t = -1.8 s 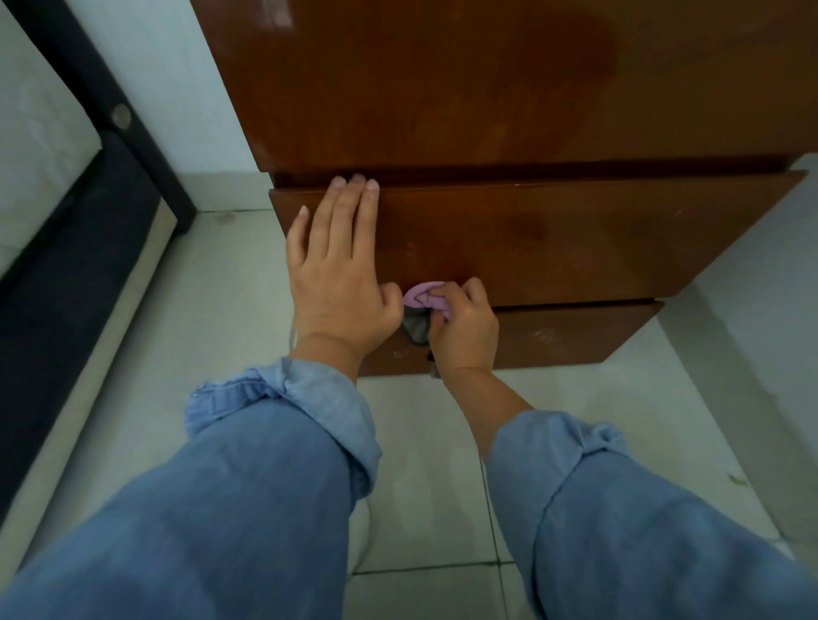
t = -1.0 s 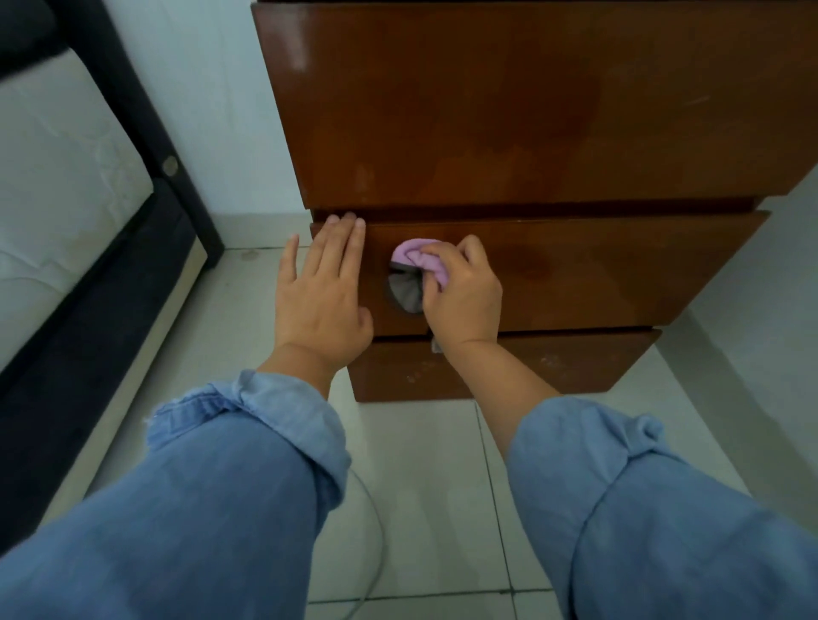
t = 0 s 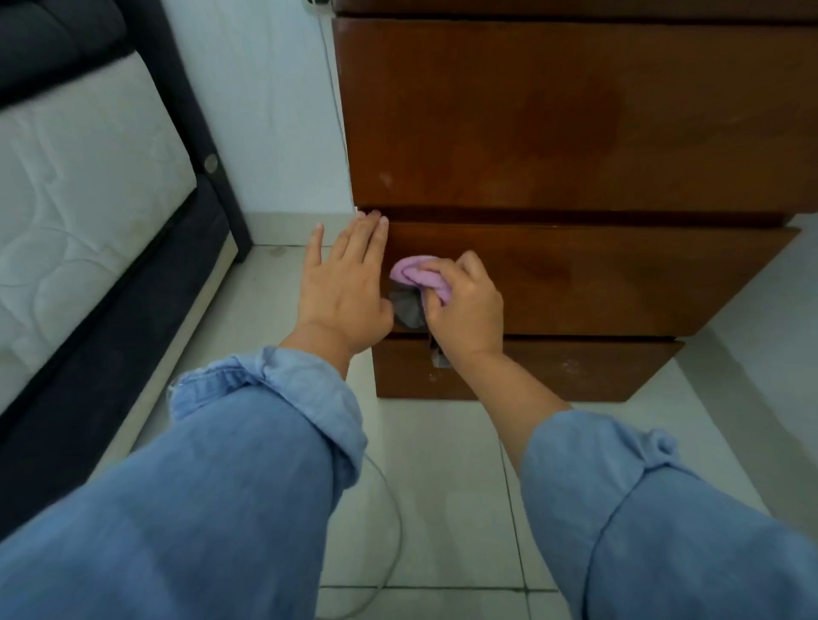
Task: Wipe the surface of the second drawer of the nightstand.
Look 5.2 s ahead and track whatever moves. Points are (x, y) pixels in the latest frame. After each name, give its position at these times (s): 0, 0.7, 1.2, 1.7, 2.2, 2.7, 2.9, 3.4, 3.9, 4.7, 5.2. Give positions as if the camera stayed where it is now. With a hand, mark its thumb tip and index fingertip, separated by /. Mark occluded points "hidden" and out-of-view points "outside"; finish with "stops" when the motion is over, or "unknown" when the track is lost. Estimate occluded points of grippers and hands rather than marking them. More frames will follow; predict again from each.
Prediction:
pink and gray cleaning cloth: (414, 284) (402, 330) (399, 285) (378, 296) (419, 385) (534, 380) (534, 384) (539, 382) (564, 370) (618, 355) (555, 359)
brown wooden drawer: (529, 368) (529, 368) (529, 368) (529, 368) (529, 368) (529, 368) (529, 368) (524, 363) (532, 371) (505, 372) (523, 375)
left hand: (390, 292)/(385, 216) (384, 301)/(375, 221) (373, 284)/(370, 217) (360, 272)/(361, 226) (365, 300)/(361, 238) (470, 389)/(468, 338) (471, 378)/(464, 324) (489, 372)/(466, 331) (498, 362)/(477, 336) (566, 405)/(550, 339) (473, 384)/(466, 330)
right hand: (426, 280)/(420, 266) (407, 334)/(402, 322) (410, 284)/(404, 267) (383, 302)/(383, 287) (433, 383)/(420, 370) (546, 379)/(554, 333) (546, 384)/(556, 333) (558, 382)/(557, 333) (579, 368)/(573, 337) (638, 363)/(631, 346) (574, 359)/(561, 346)

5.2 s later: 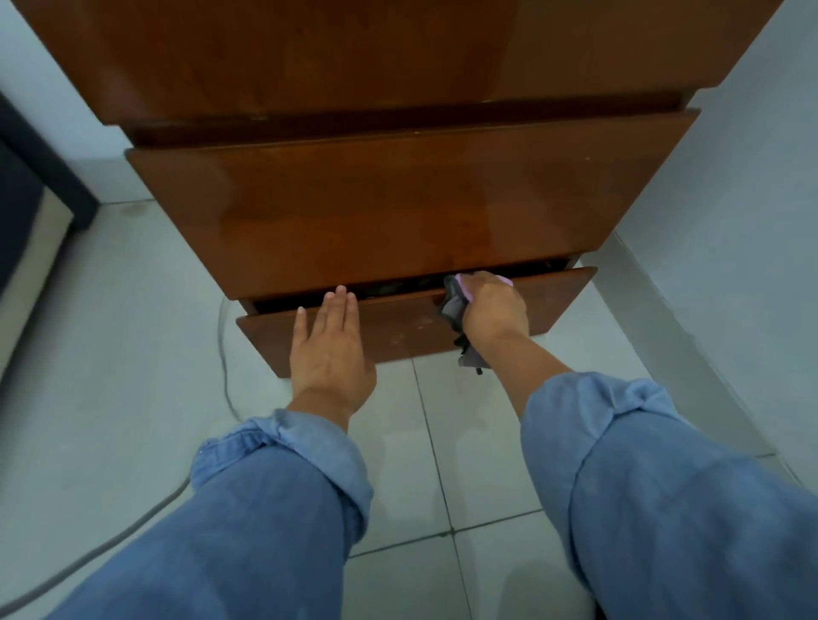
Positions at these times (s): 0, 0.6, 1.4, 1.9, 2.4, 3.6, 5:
pink and gray cleaning cloth: (458, 298) (389, 307) (335, 316) (300, 324) (242, 336) (449, 343) (494, 305)
brown wooden drawer: (412, 327) (407, 323) (410, 326) (404, 327) (404, 328) (411, 316) (394, 315)
left hand: (365, 343)/(348, 282) (333, 353)/(317, 296) (274, 364)/(265, 301) (236, 356)/(238, 309) (191, 339)/(204, 311) (372, 359)/(364, 293) (430, 352)/(441, 283)
right hand: (476, 296)/(464, 282) (407, 329)/(396, 291) (365, 349)/(340, 289) (319, 350)/(303, 293) (258, 357)/(238, 311) (456, 340)/(478, 274) (504, 314)/(506, 306)

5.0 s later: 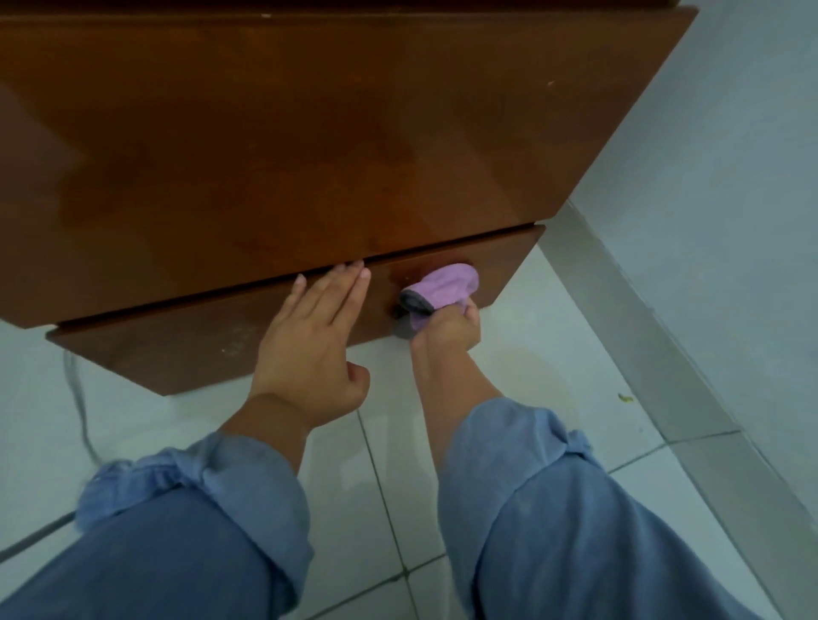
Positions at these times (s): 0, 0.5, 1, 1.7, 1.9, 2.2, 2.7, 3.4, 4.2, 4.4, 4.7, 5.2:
pink and gray cleaning cloth: (437, 291) (397, 334) (298, 357) (140, 393) (152, 439) (311, 351) (300, 327) (10, 446) outside hidden hidden hidden
left hand: (357, 366)/(365, 272) (268, 343)/(312, 264) (186, 394)/(210, 302) (95, 406)/(115, 325) (112, 399)/(107, 313) (136, 399)/(104, 308) (142, 419)/(104, 314) outside outside unknown
right hand: (450, 302)/(452, 290) (428, 335)/(425, 322) unknown

